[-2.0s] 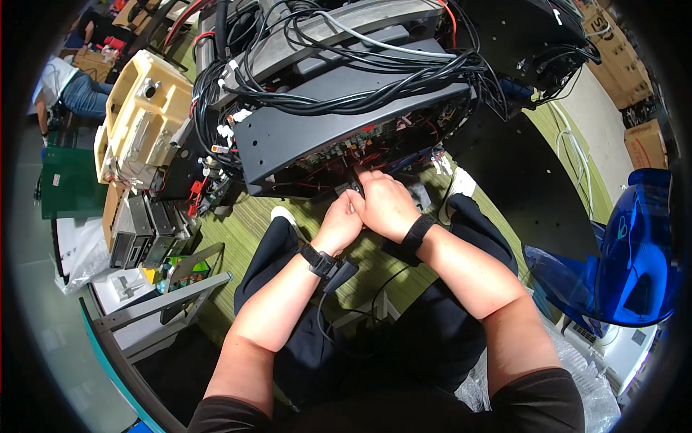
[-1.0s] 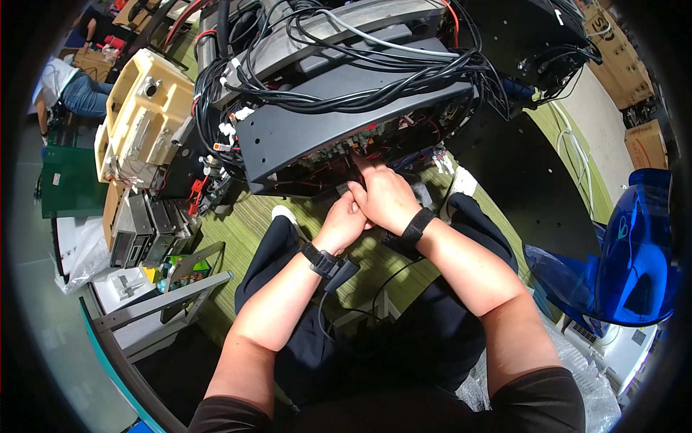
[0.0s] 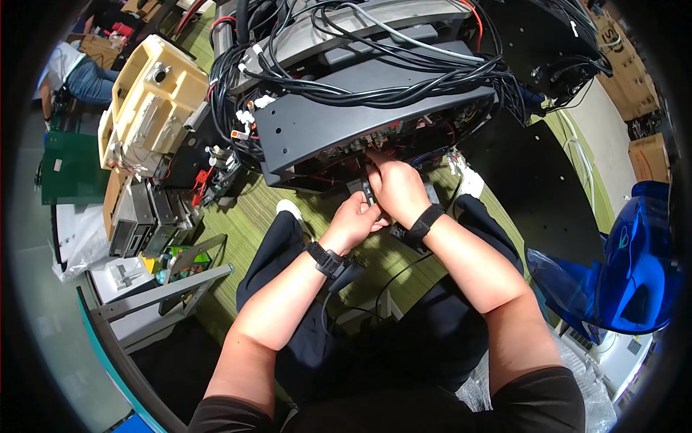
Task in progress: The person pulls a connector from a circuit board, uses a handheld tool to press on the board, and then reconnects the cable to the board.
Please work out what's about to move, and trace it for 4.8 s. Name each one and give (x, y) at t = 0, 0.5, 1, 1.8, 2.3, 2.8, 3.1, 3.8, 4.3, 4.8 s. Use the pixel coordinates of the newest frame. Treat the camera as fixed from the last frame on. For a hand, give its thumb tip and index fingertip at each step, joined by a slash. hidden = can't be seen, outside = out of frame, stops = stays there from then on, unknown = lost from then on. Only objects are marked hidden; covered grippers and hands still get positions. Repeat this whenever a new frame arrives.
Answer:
black pen-style electric screwdriver: (368, 192) (366, 194) (358, 194) (363, 197) (347, 183) (348, 172) (350, 171) (350, 171) (355, 187) (348, 203)
left hand: (381, 201)/(378, 203) (378, 202)/(377, 206) (372, 202)/(370, 205) (374, 211)/(374, 211) (366, 177)/(365, 191) (359, 158)/(366, 164) (361, 158)/(371, 167) (363, 159)/(370, 166) (369, 182)/(373, 189) (362, 203)/(366, 208)
right hand: (374, 170)/(372, 156) (380, 168)/(372, 156) (372, 158)/(372, 154) (374, 160)/(374, 154) (379, 164)/(375, 154) (382, 162)/(376, 150) (381, 161)/(378, 154) (383, 164)/(377, 157) (394, 170)/(396, 168) (363, 148)/(356, 155)

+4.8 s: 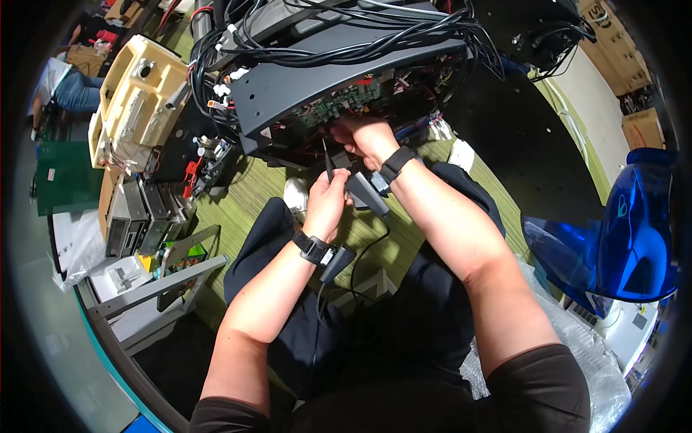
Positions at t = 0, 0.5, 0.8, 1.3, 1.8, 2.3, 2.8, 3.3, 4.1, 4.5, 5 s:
black pen-style electric screwdriver: (330, 171) (326, 170) (324, 165) (320, 166) (326, 164) (335, 161) (355, 175) (351, 157) (341, 142) (345, 141) (351, 139)
left hand: (344, 170)/(348, 175) (325, 174)/(342, 183) (326, 170)/(339, 179) (324, 172)/(335, 181) (330, 169)/(340, 180) (339, 162)/(344, 176) (348, 160)/(361, 165) (355, 156)/(362, 159) (347, 151)/(354, 143) (351, 150)/(361, 145) (354, 152)/(368, 149)
right hand: (342, 115)/(336, 123) (334, 141)/(333, 143) (334, 158)/(327, 143) (330, 164)/(323, 143) (332, 166)/(326, 143) (346, 159)/(348, 163) (352, 149)/(360, 162) (350, 137)/(354, 151) (347, 126)/(345, 139) (349, 126)/(350, 141) (356, 121)/(358, 141)

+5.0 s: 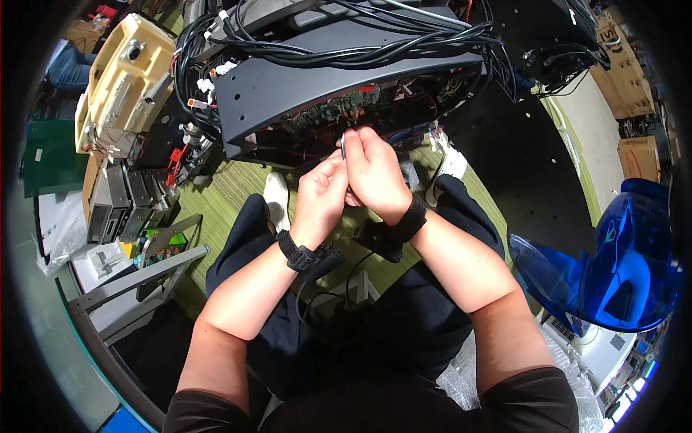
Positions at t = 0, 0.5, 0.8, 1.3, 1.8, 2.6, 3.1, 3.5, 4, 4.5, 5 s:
black pen-style electric screwdriver: (344, 149) (347, 148) (352, 153) (361, 156) (361, 152) (361, 151) (362, 150) (363, 152) stops
left hand: (346, 164)/(361, 161) (349, 164)/(365, 165) (355, 166)/(368, 164) (361, 168)/(377, 164) (373, 175)/(378, 161) stops
right hand: (351, 132)/(351, 152) (354, 130)/(350, 152) (356, 128)/(353, 146) (358, 131)/(350, 146) (357, 130)/(352, 148) (361, 126)/(352, 147) (366, 125)/(356, 148) (366, 126)/(356, 147) (356, 134)/(355, 149) (354, 140)/(353, 147) (361, 146)/(364, 154)

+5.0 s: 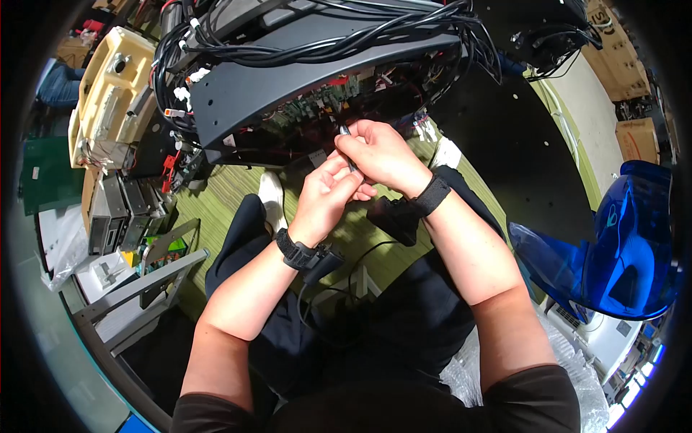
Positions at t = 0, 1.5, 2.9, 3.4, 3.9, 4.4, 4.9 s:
black pen-style electric screwdriver: (347, 148) (355, 136) (355, 147) stops
right hand: (341, 141)/(346, 148) (346, 132)/(354, 141) (355, 130)/(350, 146) stops

